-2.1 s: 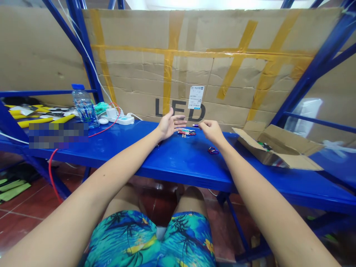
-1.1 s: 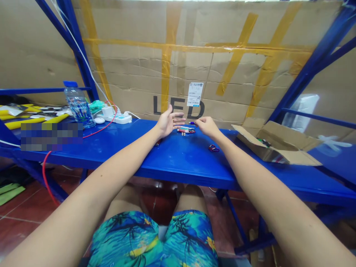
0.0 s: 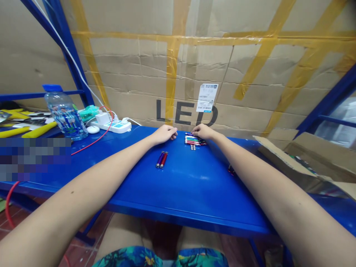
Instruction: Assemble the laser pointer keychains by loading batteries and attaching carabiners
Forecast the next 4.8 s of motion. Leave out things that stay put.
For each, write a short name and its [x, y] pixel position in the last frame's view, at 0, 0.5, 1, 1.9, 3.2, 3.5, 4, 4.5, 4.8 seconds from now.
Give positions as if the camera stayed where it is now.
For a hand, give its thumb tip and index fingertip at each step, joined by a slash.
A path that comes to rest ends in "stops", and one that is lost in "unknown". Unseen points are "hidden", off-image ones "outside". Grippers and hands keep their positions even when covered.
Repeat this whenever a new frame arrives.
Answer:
red laser pointer: [164, 159] [164, 159] [164, 159] [164, 159] [208, 141] [206, 143] [203, 148] stops
left hand: [177, 128]/[177, 136] [176, 127]/[177, 136] [173, 142]/[175, 144] [167, 153]/[167, 153] [185, 148]/[193, 150] [181, 151]/[190, 153] [183, 150]/[185, 152] [198, 147]/[200, 146] [198, 149]/[200, 150]
right hand: [193, 134]/[192, 136] [193, 135]/[192, 137] [197, 129]/[195, 131] [174, 164]/[174, 165] [209, 143]/[207, 139] [204, 145]/[205, 149] [200, 156]/[201, 153] [202, 156]/[198, 152] [202, 157]/[197, 153]

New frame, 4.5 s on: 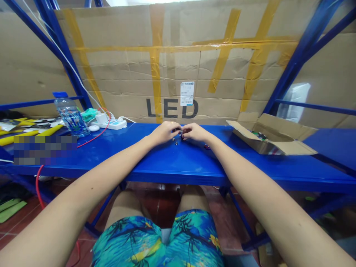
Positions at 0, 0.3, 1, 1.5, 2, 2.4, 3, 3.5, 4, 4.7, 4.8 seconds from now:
red laser pointer: [182, 133] [183, 133] [183, 135] [182, 132] [183, 132] [183, 133] [181, 131] [173, 127] [176, 125] [178, 128] [179, 128]
small silver end cap: [177, 143] [177, 143] [177, 143] [177, 143] [177, 143] [177, 143] [177, 143] [177, 143] [182, 124] [181, 128] [181, 128]
left hand: [180, 130]/[182, 131] [180, 132]/[182, 134] [172, 138]/[176, 140] [179, 131]/[181, 131] [173, 135]/[177, 135] [173, 138]/[175, 140] [179, 132]/[181, 131] [173, 125]/[173, 123] [177, 127]/[177, 125] [179, 128]/[177, 134] [179, 130]/[178, 133]
right hand: [184, 138]/[180, 135] [184, 138]/[180, 135] [185, 139]/[180, 138] [185, 138]/[181, 136] [185, 139]/[182, 136] [184, 138]/[181, 136] [182, 138]/[179, 135] [176, 138]/[180, 138] [182, 126]/[182, 126] [180, 130]/[181, 131] [179, 130]/[182, 132]

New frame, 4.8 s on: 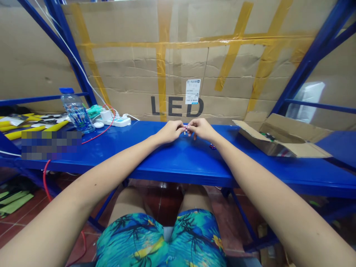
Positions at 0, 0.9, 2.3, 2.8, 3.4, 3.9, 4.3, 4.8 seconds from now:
right hand: [185, 128]/[188, 131] [186, 126]/[190, 127] [186, 128]/[191, 128] [185, 126]/[192, 127] [185, 125]/[192, 127] [186, 126]/[192, 127] [185, 125]/[192, 128] [209, 142]/[216, 142]

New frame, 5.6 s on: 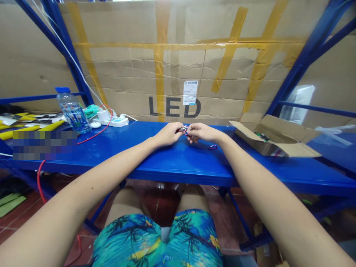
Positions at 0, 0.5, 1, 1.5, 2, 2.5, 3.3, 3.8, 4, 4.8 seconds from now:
red carabiner: [188, 133] [187, 129] [186, 127] [187, 127] [187, 127] [187, 127] [189, 126] hidden hidden hidden
left hand: [183, 132]/[180, 135] [184, 128]/[178, 131] [183, 127]/[183, 126] [184, 128]/[183, 125] [184, 128]/[184, 127] [182, 127]/[182, 127] [181, 124]/[178, 124] [187, 129]/[184, 126] [180, 113]/[185, 118] [162, 103]/[179, 113]
right hand: [185, 133]/[188, 135] [184, 128]/[192, 127] [186, 125]/[189, 127] [187, 125]/[188, 128] [187, 127]/[187, 130] [187, 126]/[187, 128] [188, 124]/[188, 126] [184, 128]/[185, 133] stops

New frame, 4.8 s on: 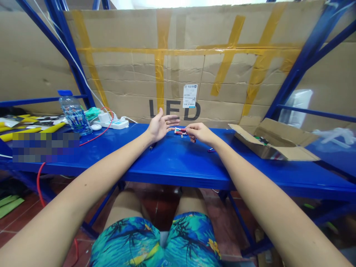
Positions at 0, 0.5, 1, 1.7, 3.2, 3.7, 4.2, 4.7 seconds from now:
red laser pointer: [182, 130] [182, 129] [183, 130] [182, 130] [184, 130] [195, 126] [185, 124] [180, 126]
left hand: [162, 107]/[179, 116] [162, 106]/[179, 117] [162, 106]/[179, 117] [163, 107]/[179, 118] [164, 106]/[179, 118] [167, 118]/[169, 124] [161, 120]/[162, 126] [159, 120]/[160, 125]
right hand: [184, 130]/[186, 134] [184, 130]/[188, 134] [184, 129]/[188, 134] [185, 130]/[188, 134] [187, 129]/[192, 134] [198, 130]/[195, 129] [186, 126]/[183, 126] [185, 127]/[179, 127]

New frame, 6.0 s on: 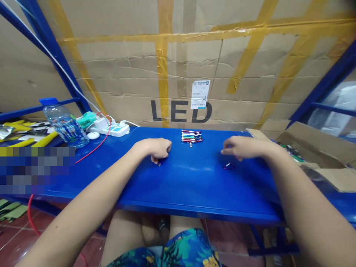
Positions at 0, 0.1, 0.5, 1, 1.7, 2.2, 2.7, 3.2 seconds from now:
purple laser pointer: [159, 161] [167, 157] [170, 151] [163, 154] [197, 144] [205, 132] [205, 139] [205, 148]
left hand: [168, 158]/[169, 156] [173, 152]/[174, 151] [176, 143]/[177, 144] [168, 150]/[169, 150] [200, 137]/[193, 138] unknown
right hand: [219, 153]/[225, 155] [223, 160]/[231, 160] [212, 158]/[216, 158] [202, 146]/[204, 152] [192, 148]/[192, 150] [202, 136]/[202, 137] [202, 141]/[200, 143] [200, 151]/[198, 150]

